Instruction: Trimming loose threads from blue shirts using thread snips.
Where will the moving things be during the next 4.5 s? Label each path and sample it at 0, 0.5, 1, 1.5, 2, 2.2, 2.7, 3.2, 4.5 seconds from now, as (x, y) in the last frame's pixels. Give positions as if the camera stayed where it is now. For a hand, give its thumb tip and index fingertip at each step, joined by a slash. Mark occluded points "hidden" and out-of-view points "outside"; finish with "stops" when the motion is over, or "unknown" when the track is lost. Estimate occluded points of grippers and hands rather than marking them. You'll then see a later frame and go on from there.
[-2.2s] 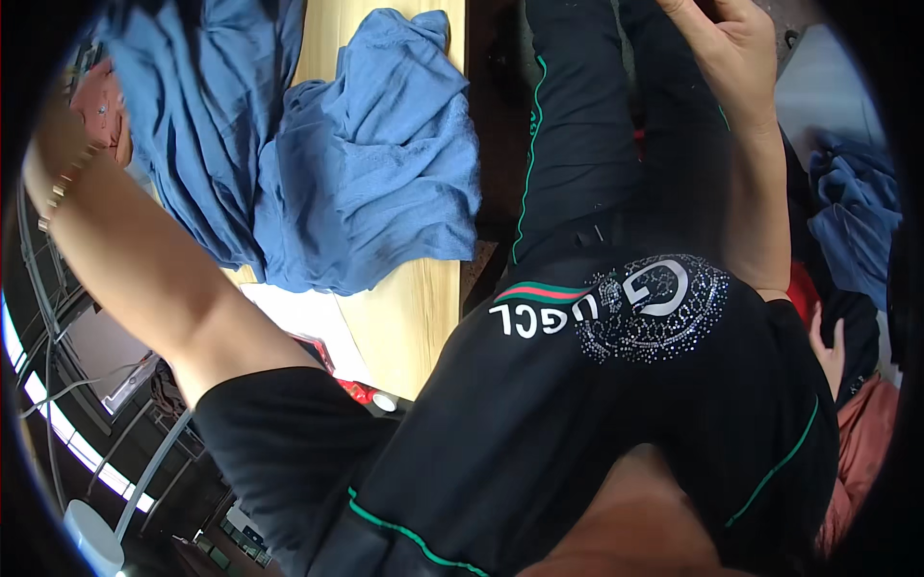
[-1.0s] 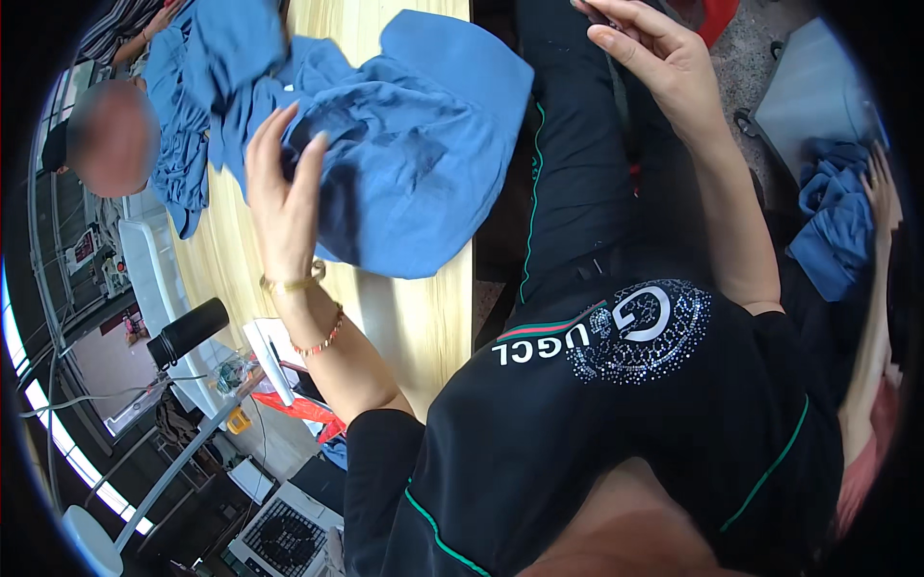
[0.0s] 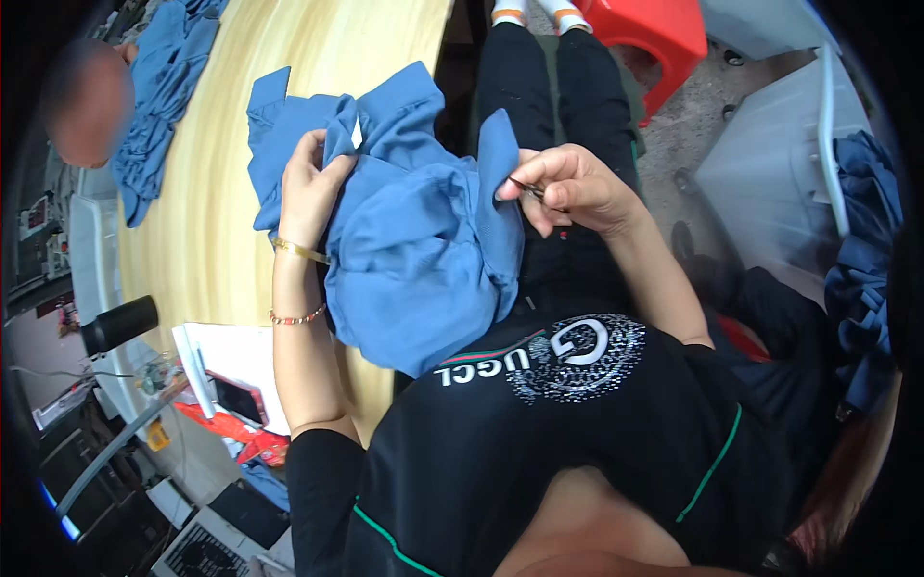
black thread snips: (531, 189) (659, 288) (628, 262) (626, 267) (625, 263) (630, 260) (628, 269) (654, 261) hidden
blue shirt: (404, 231) (547, 220) (562, 239) (551, 250) (560, 249) (557, 242) (552, 226) (598, 215) (719, 194)
pile of blue shirts: (863, 260) (863, 260) (863, 260) (863, 260) (863, 260) (863, 260) (292, 169) (281, 220) (463, 150)
left hand: (353, 154)/(339, 135) (599, 164)/(592, 145) (604, 179)/(601, 172) (607, 181)/(598, 173) (599, 187)/(587, 163) (617, 163)/(612, 114) (239, 76)/(219, 91) (160, 165)/(167, 155) (533, 124)/(535, 112)
right hand: (548, 195)/(501, 184) (675, 295)/(638, 275) (642, 264)/(616, 256) (639, 266)/(616, 255) (636, 264)/(610, 254) (642, 265)/(618, 254) (638, 270)/(614, 258) (666, 274)/(636, 257) (788, 339)/(775, 336)

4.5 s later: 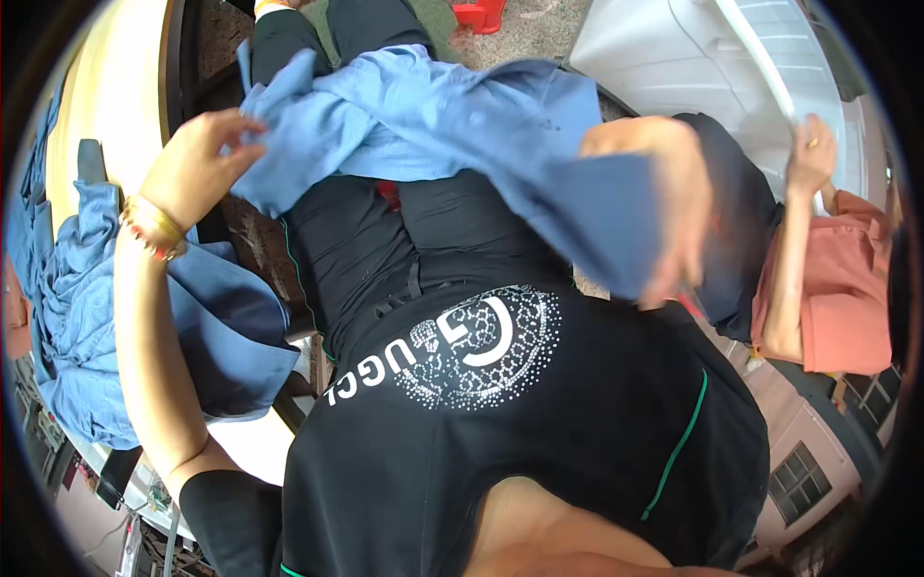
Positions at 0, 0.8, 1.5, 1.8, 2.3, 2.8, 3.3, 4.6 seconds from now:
black thread snips: hidden (513, 265) (490, 98) (483, 98) (472, 96) (478, 89) (555, 70) (489, 91)
blue shirt: (433, 130) (425, 148) (416, 140) (412, 141) (400, 143) (400, 143) (420, 143) (416, 146)
left hand: (253, 151)/(257, 131) (508, 117)/(506, 107) (398, 77)/(414, 67) (392, 83)/(409, 72) (392, 84)/(409, 72) (397, 82)/(415, 73) (438, 92)/(442, 81) (432, 88)/(446, 75)
right hand: (693, 288)/(658, 301) (550, 295)/(492, 304) (472, 118)/(463, 73) (464, 114)/(454, 72) (464, 111)/(455, 75) (475, 101)/(467, 73) (512, 92)/(521, 83) (494, 105)/(477, 70)

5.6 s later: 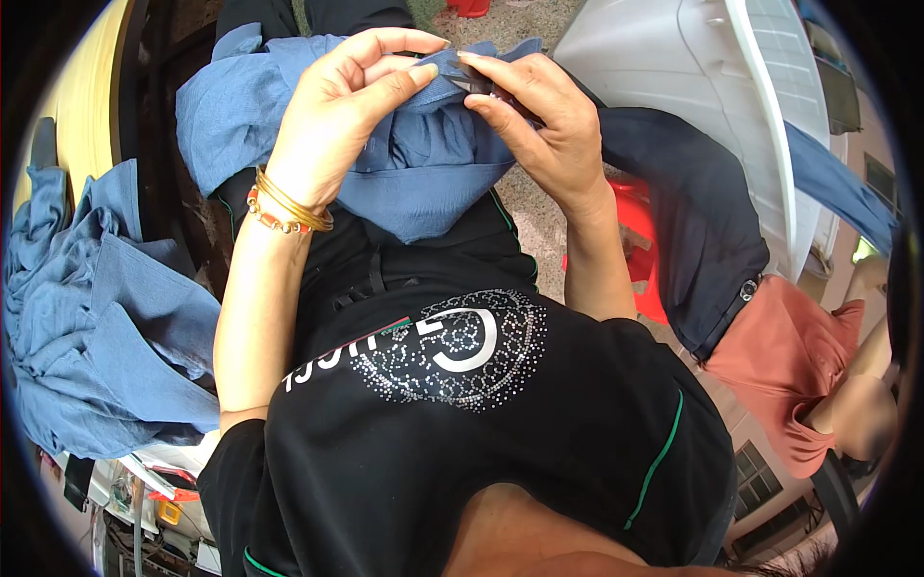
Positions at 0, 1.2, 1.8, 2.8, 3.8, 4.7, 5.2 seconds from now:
black thread snips: (485, 87) (512, 83) (457, 95) (687, 183) (534, 86) (151, 348) hidden
blue shirt: (381, 144) (368, 143) (377, 146) (318, 116) hidden hidden hidden
blue shirt: hidden hidden hidden hidden (97, 330) (93, 430) (56, 450)
left hand: (423, 73)/(439, 45) (387, 94)/(402, 72) (405, 88)/(414, 55) (468, 201)/(470, 149) unknown
right hand: (473, 105)/(467, 58) (475, 77)/(480, 40) (456, 112)/(446, 72) (645, 272)/(622, 203) (503, 96)/(492, 88) (173, 397)/(113, 357) unknown

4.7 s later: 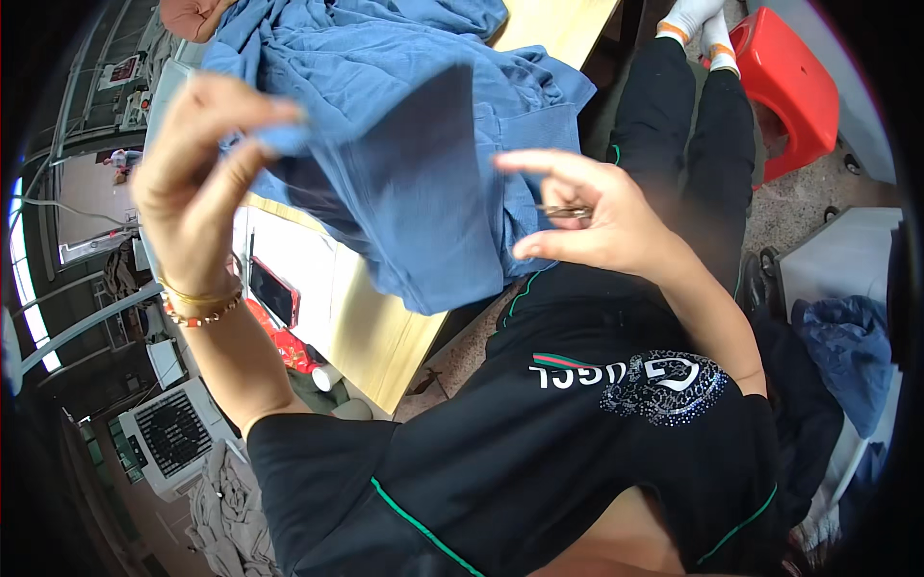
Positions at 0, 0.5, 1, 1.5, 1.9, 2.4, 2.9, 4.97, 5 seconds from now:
black thread snips: (566, 212) outside (693, 117) (684, 161) (686, 155) (705, 131) (641, 111) (444, 64) (446, 64)
blue shirt: (383, 173) (320, 121) (250, 66) (470, 139) (484, 148) (476, 157) (473, 148) (415, 131) (413, 132)
right hand: (524, 255)/(500, 169) outside outside (688, 155)/(661, 126) (677, 147)/(658, 121) (699, 131)/(696, 100) (602, 117)/(578, 86) (445, 91)/(413, 45) (448, 90)/(415, 42)

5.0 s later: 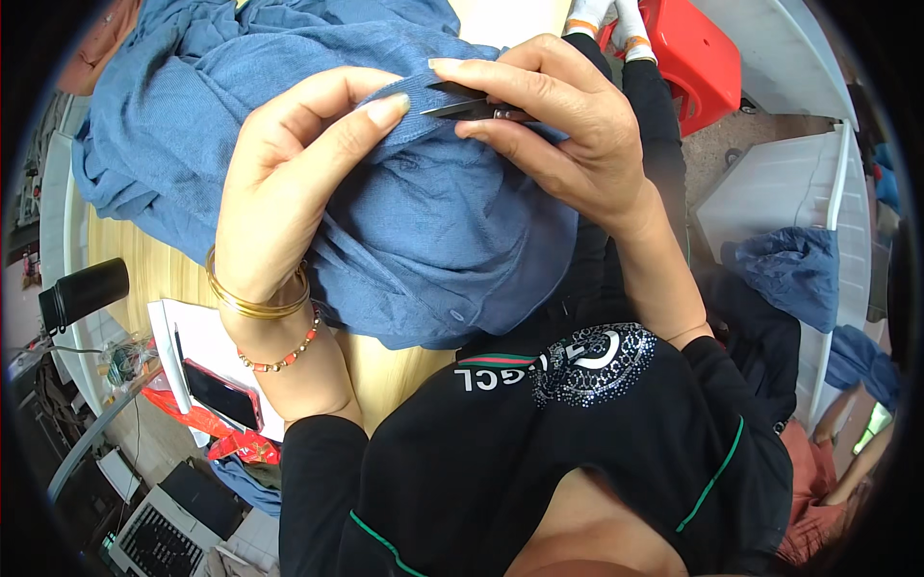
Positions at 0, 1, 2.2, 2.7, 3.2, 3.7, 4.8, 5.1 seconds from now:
black thread snips: (479, 104) (569, 74) (362, 107) (589, 122) (623, 142) (655, 147) (569, 184) (501, 170)
blue shirt: (404, 188) (416, 175) (344, 218) (378, 199) (377, 207) (371, 215) (390, 226) (373, 228)
left hand: (391, 108)/(413, 98) (368, 130)/(374, 114) (303, 138)/(331, 118) (256, 268)/(310, 233) (255, 261)/(302, 247) (305, 272)/(279, 255) (299, 226)/(299, 215) (316, 246)/(338, 186)
right hand: (472, 135)/(445, 72) (503, 90)/(511, 70) (388, 132)/(350, 91) (543, 138)/(552, 113) (578, 147)/(574, 117) (621, 151)/(615, 127) (560, 218)/(544, 118) (488, 218)/(473, 138)

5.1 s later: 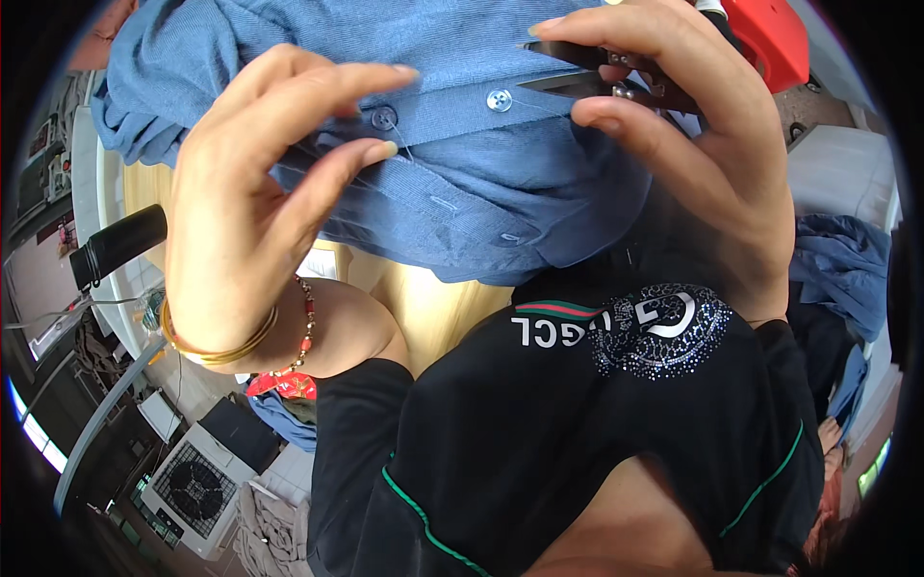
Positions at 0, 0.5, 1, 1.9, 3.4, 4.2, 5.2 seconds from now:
black thread snips: (606, 75) (587, 56) (475, 111) (398, 112) (646, 68) (652, 69) (659, 59)
blue shirt: (440, 137) (435, 144) (409, 155) (417, 160) (507, 141) (517, 148) (513, 146)
left hand: (367, 158)/(397, 86) (369, 146)/(379, 124) (336, 173)/(338, 151) (318, 133)/(315, 118) (477, 93)/(492, 84) (506, 125)/(519, 107) (509, 106)/(518, 66)
right hand: (589, 130)/(571, 35) (563, 101)/(544, 6) (493, 139)/(460, 67) (457, 116)/(430, 73) (635, 99)/(627, 17) (631, 93)/(619, 18) (641, 89)/(635, 15)

